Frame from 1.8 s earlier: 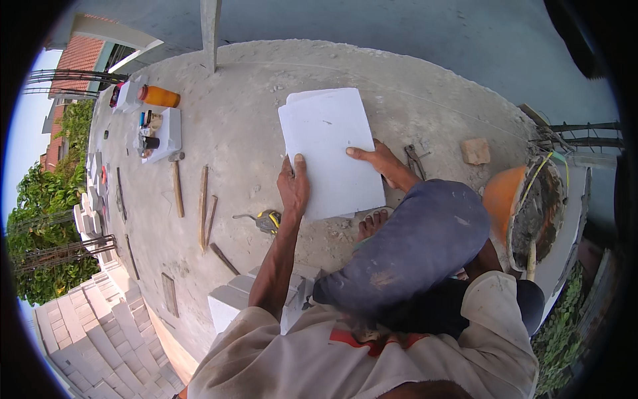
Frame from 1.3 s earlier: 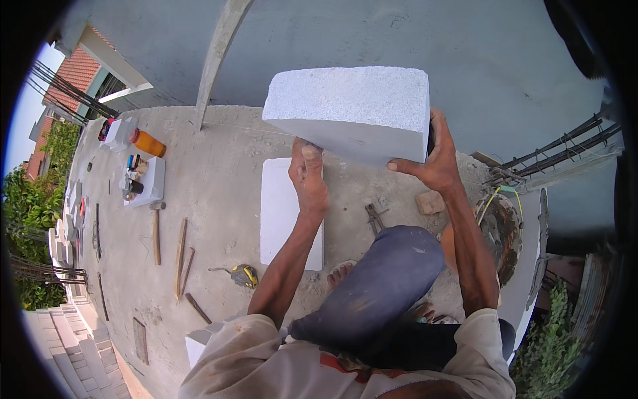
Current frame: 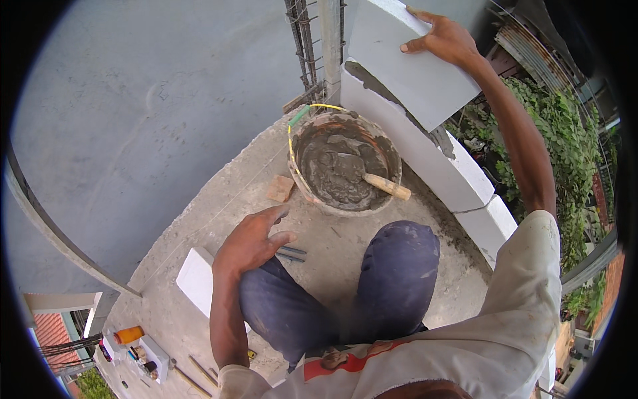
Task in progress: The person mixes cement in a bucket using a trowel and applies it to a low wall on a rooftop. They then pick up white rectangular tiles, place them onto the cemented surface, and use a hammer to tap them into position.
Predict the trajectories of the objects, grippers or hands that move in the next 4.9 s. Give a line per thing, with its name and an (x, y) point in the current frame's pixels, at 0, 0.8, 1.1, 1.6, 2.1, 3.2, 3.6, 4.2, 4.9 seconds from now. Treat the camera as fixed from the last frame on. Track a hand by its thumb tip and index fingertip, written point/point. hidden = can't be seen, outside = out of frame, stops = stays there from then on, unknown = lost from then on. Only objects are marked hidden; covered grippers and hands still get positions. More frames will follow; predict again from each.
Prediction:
short white block: (409, 62) (386, 68) (386, 66) (386, 71) (391, 72) (377, 51) stops
claw hammer with wooden handle: hidden (427, 288) (427, 288) (427, 288) (427, 288) (431, 287) hidden (593, 114) (490, 65)
left hand: (290, 238)/(284, 211) (283, 238)/(274, 213) (285, 234)/(278, 209) (285, 232)/(283, 209) (291, 233)/(287, 211) (299, 272)/(301, 256) (314, 281)/(307, 265) (385, 78)/(378, 96) (402, 115)/(399, 130)
right hand: (405, 49)/(413, 14) (379, 55)/(377, 21) (375, 52)/(375, 19) (372, 50)/(374, 21) (379, 45)/(388, 13) (422, 308)/(428, 316) unknown

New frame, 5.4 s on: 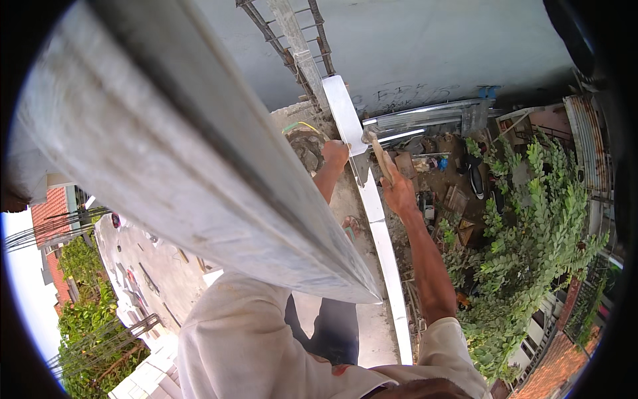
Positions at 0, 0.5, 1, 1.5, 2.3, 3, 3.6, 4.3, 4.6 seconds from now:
claw hammer with wooden handle: (381, 162) (395, 163) (388, 147) (381, 131) (383, 120) (376, 122) (440, 207) (302, 287) (325, 185)
left hand: (361, 147)/(358, 150) (368, 146)/(366, 150) (363, 146)/(358, 149) (358, 144)/(358, 147) (364, 155)/(358, 154) (361, 155)/(355, 154) (325, 181)/(324, 182) (272, 277)/(259, 260) (311, 206)/(312, 190)
right hand: (397, 181)/(404, 154) (396, 182)/(398, 164) (393, 185)/(394, 163) (384, 160)/(387, 135) (379, 150)/(379, 122) (379, 149)/(375, 124) (426, 233)/(436, 227) (316, 301)/(321, 305) (354, 202)/(361, 204)

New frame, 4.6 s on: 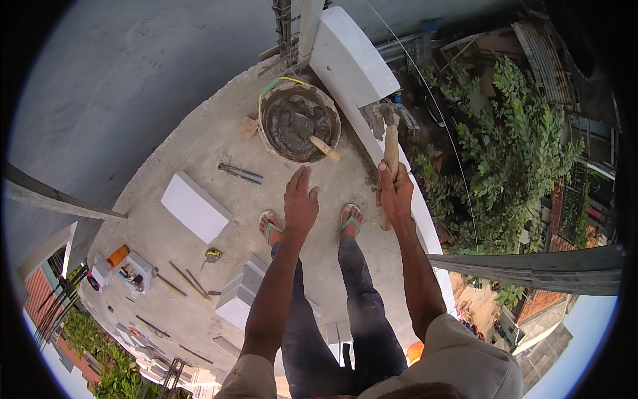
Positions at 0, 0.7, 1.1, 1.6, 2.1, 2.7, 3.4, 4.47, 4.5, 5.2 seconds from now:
claw hammer with wooden handle: (391, 160) (393, 80) (394, 92) (317, 227) (325, 206) stops
trowel with wooden handle: (312, 139) (312, 139) (312, 139) (312, 139) (306, 138) (316, 123) (302, 157) (403, 199) (402, 201) (377, 184)
left hand: (314, 191)/(308, 170) (319, 47)/(339, 31) (324, 44)/(339, 30) (295, 228)/(292, 212) (326, 252)/(319, 236) (318, 245)/(311, 230) stops
right hand: (381, 167)/(385, 166) (387, 95)/(401, 68) (388, 112)/(400, 89) (320, 240)/(324, 225) (317, 148)/(321, 138) (333, 132)/(335, 128) (317, 167)/(319, 162) (400, 214)/(407, 200) (398, 215)/(406, 203) (379, 190)/(369, 192)

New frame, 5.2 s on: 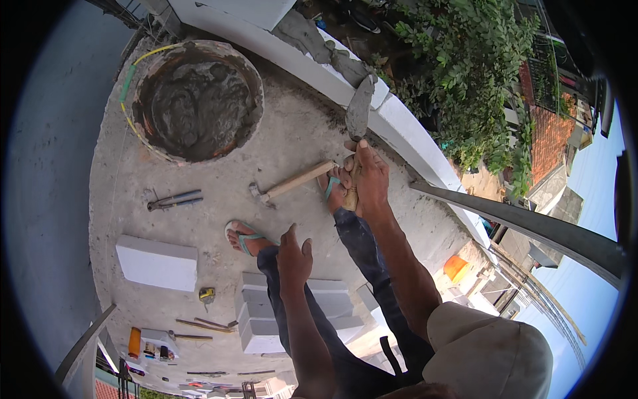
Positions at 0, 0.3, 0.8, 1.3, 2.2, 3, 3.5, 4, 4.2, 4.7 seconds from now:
trowel with wooden handle: (357, 135) (324, 89) (370, 155) (237, 112) (267, 137) (415, 159) (382, 144) (410, 177) (403, 191) (392, 208)
right hand: (362, 140)/(346, 147) (316, 101)/(325, 116) (370, 166)/(361, 171) (255, 122)/(257, 112) (285, 153)/(287, 143) (405, 180)/(409, 173) (379, 155)/(381, 162) (407, 182)/(402, 194) (405, 196)/(398, 205) (389, 218)/(383, 217)

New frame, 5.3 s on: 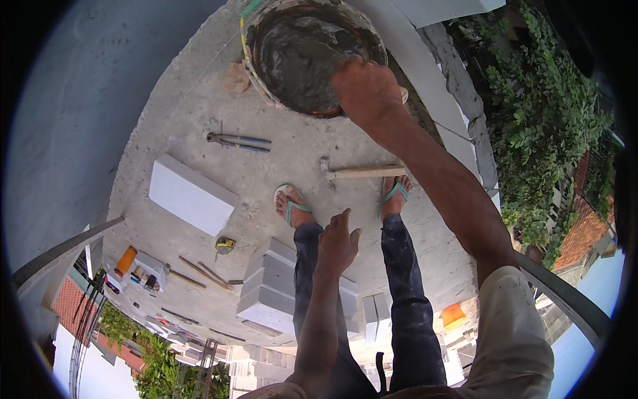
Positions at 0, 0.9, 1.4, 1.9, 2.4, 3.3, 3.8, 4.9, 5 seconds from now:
trowel with wooden handle: (337, 76) (383, 116) (394, 65) (396, 41) (376, 117) (340, 175) stops
long white block: (279, 311) (279, 311) (279, 311) (279, 311) (279, 311) (279, 311) (291, 312) (309, 398) outside
left hand: (358, 231)/(347, 210) (357, 232)/(348, 210) (358, 231)/(350, 210) (365, 236)/(356, 215) (356, 227)/(343, 206) (286, 333)/(291, 330) (285, 325)/(294, 317) (347, 346)/(370, 314) (390, 354)/(406, 318)
right hand: (352, 90)/(353, 78) (380, 135)/(382, 134) (380, 65)/(381, 72) (365, 24)/(396, 32) (350, 146)/(350, 135) (328, 303)/(322, 280) (321, 322)/(309, 283) outside outside

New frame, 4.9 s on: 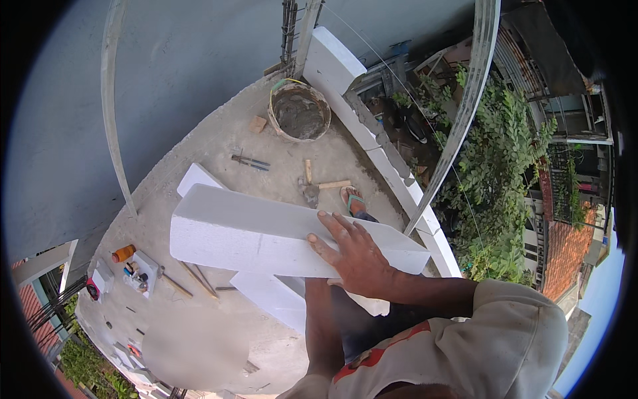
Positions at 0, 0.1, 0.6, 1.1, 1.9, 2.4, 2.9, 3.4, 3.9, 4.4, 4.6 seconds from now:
long white block: (294, 237) (331, 237) (507, 245) (506, 179) (412, 138) (401, 137) (400, 137) (400, 140) stops
left hand: (319, 239)/(333, 227) (348, 237)/(356, 223) (412, 246)/(412, 252) (313, 255)/(309, 257) (343, 324)/(339, 325) (344, 331)/(342, 331) (345, 330)/(344, 332) (347, 324)/(345, 327) (346, 315)/(346, 317) (341, 285)/(331, 289) (360, 275)/(327, 277)
right hand: (332, 276)/(315, 231) (369, 272)/(356, 222) (519, 302)/(538, 244) (512, 200)/(523, 164) (416, 150)/(423, 119) (404, 150)/(413, 119) (401, 149)/(410, 118) (401, 150)/(411, 119) (401, 151)/(410, 120) (413, 150)/(424, 121) (475, 170)/(478, 163)

